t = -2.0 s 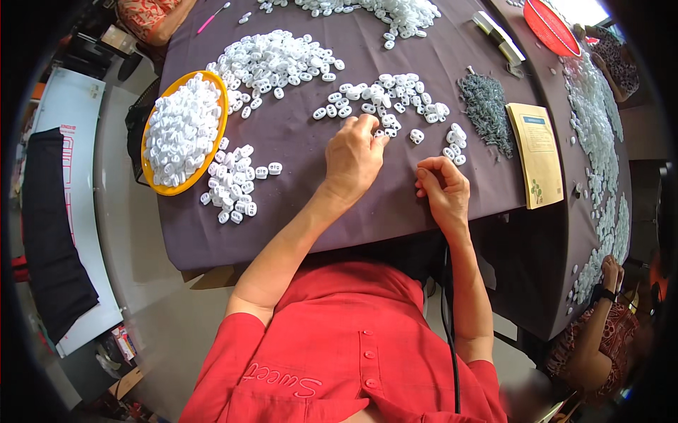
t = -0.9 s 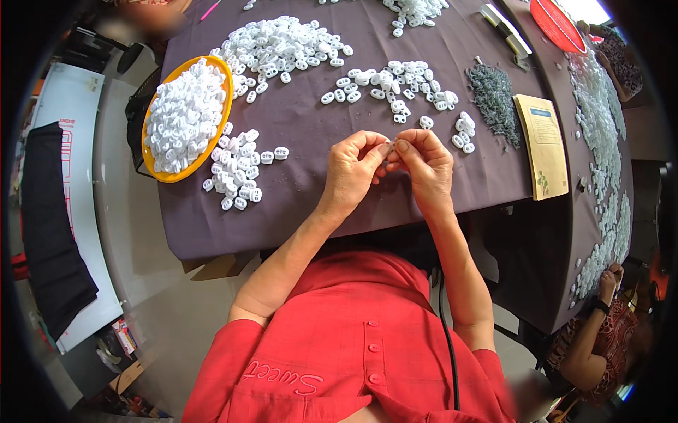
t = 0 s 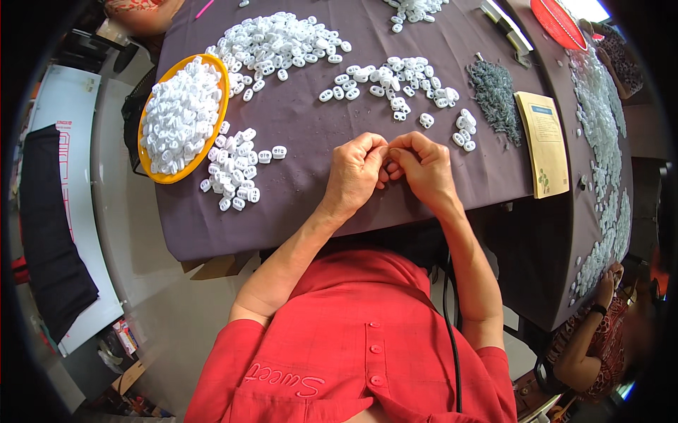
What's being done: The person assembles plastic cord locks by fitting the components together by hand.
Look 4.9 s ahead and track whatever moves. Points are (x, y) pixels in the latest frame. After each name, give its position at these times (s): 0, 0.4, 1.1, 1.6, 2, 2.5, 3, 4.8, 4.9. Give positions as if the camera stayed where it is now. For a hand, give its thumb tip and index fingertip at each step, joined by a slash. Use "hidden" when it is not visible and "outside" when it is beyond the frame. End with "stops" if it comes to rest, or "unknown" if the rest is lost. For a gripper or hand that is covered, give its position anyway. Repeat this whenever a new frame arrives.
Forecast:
white oval cord lock half: (426, 121) (426, 121) (422, 125) (407, 134) (403, 139) (414, 141) (403, 145) stops
right hand: (396, 150)/(391, 151) (436, 129)/(431, 121) (424, 125)/(426, 122) (412, 135)/(408, 127) (411, 139)/(405, 130) (415, 141)/(408, 132) (405, 144)/(399, 135) (401, 152)/(400, 130) (401, 152)/(400, 130)

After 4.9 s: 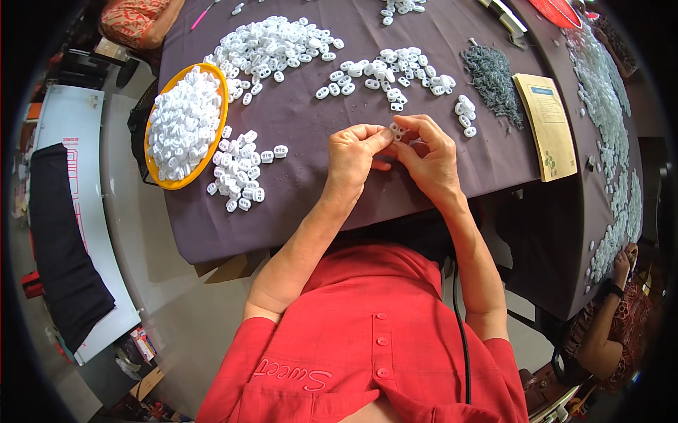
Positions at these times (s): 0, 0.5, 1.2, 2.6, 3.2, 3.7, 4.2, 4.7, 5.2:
white oval cord lock half: (395, 133) (393, 137) (392, 142) (399, 143) (393, 147) (392, 140) (319, 149) (283, 152) (283, 152)
white oval cord lock half: (398, 130) (395, 135) (394, 141) (400, 143) (396, 146) (392, 140) (319, 149) (283, 152) (283, 152)
left hand: (389, 128)/(394, 133) (390, 128)/(395, 136) (386, 131)/(393, 138) (390, 136)/(395, 142) (380, 138)/(386, 145) (384, 135)/(390, 140) (314, 147)/(315, 153) (347, 129)/(342, 125) (412, 118)/(411, 116)
right hand: (401, 142)/(397, 120) (398, 144)/(394, 121) (392, 148)/(391, 129) (395, 148)/(393, 136) (407, 149)/(404, 137) (508, 122)/(509, 120) (501, 124)/(503, 123) (494, 128)/(496, 124) (496, 129)/(495, 124)

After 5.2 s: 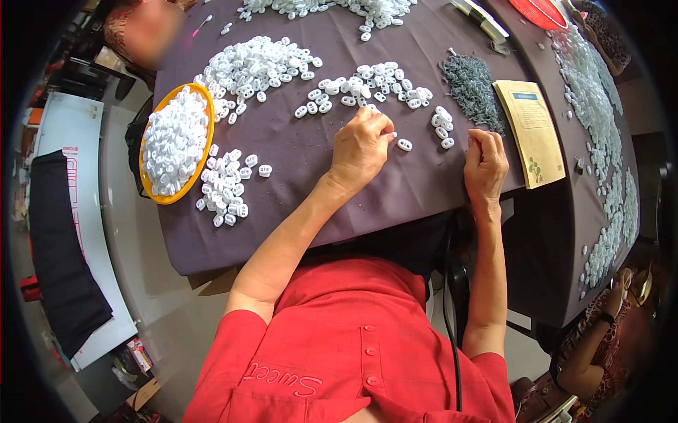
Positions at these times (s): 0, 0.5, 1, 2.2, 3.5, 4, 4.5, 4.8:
white oval cord lock half: (393, 134) (370, 153) (358, 172) (362, 169) (365, 167) (367, 167) (369, 152) (377, 159)
white oval cord lock half: (405, 145) (405, 145) (405, 145) (405, 145) (381, 155) (374, 158) (373, 147) (379, 153)
left hand: (390, 133)/(389, 131) (371, 148)/(374, 146) (360, 159)/(366, 155) (363, 160)/(367, 162) (366, 161)/(369, 163) (368, 159)/(374, 162) (366, 150)/(370, 150) (374, 155)/(379, 157)
right hand: (476, 138)/(474, 133) (384, 153)/(379, 149) (372, 162)/(365, 160) (372, 164)/(369, 153) (385, 156)/(382, 149) (379, 159)/(376, 150) (376, 162)/(375, 137) (384, 165)/(378, 142)

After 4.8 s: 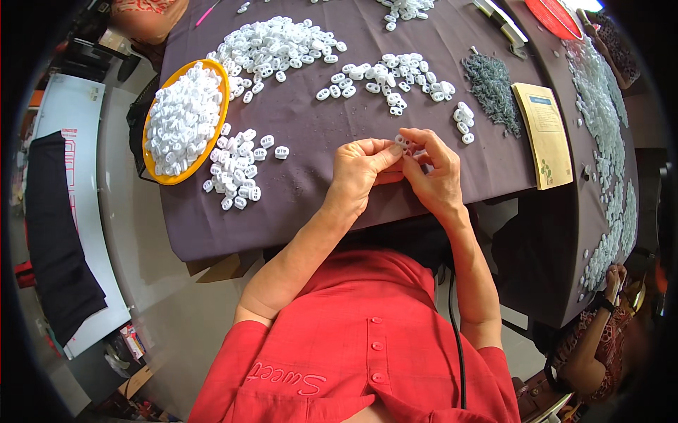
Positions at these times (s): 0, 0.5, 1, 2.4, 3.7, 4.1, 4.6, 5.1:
white oval cord lock half: (404, 142) (402, 146) (401, 153) hidden (396, 152) stops
left hand: (398, 144)/(402, 146) (396, 142)/(402, 147) (393, 141)/(401, 146) (382, 152)/(387, 158) (385, 152)/(392, 145) (389, 160)/(396, 148) (385, 157)/(391, 144) (387, 154)/(393, 143)
right hand: (407, 154)/(404, 131) (405, 158)/(400, 137) (399, 159)/(397, 138) (390, 164)/(391, 153) (400, 159)/(398, 142) (397, 164)/(395, 148) (398, 162)/(395, 143) (401, 157)/(395, 142)

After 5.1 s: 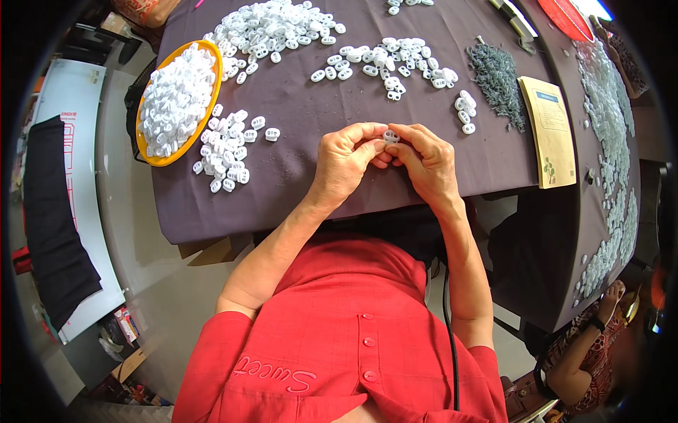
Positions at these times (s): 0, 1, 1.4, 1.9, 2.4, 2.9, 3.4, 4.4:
white oval cord lock half: (391, 136) (393, 131) (393, 131) (391, 132) (396, 130) (404, 124) (397, 129) (395, 131)
left hand: (381, 140)/(388, 129) (387, 132)/(393, 128) (386, 134)/(391, 135) (388, 135)/(393, 140) (394, 138)/(396, 145) (390, 139)/(392, 142) (388, 139)/(393, 142) (390, 130)/(396, 140)
right hand: (397, 145)/(391, 128) (397, 138)/(392, 122) (396, 136)/(393, 124) (396, 131)/(392, 125) (405, 126)/(400, 123) (409, 127)/(405, 117) (404, 133)/(400, 121) (397, 138)/(394, 122)

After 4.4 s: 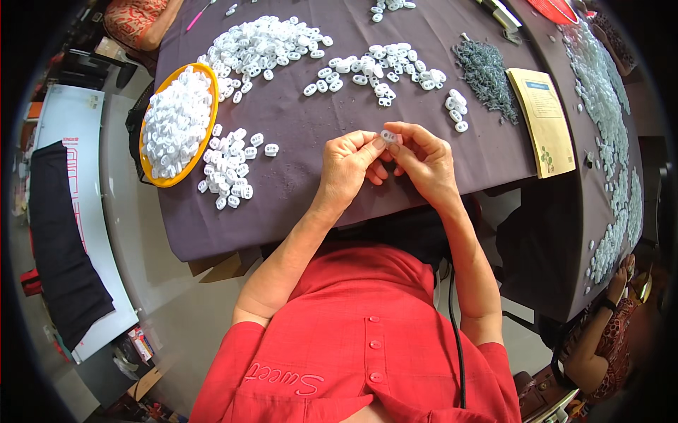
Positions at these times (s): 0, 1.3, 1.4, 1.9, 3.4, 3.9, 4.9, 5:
white oval cord lock half: (387, 139) (389, 145) (390, 145) (385, 146) (380, 144) (368, 146) (311, 141) (306, 141)
white oval cord lock half: (389, 136) (390, 145) (391, 145) (385, 146) (380, 144) (368, 146) (311, 141) (306, 141)
left hand: (384, 136)/(391, 145) (381, 133)/(390, 144) (381, 134)/(389, 142) (376, 134)/(387, 145) (373, 136)/(383, 144) (361, 138)/(367, 144) unknown
right hand: (391, 143)/(387, 128) (384, 152)/(385, 132) (384, 155)/(385, 132) (381, 152)/(383, 137) (382, 154)/(383, 134) (393, 152)/(390, 139) (504, 116)/(503, 111) (504, 116)/(504, 111)

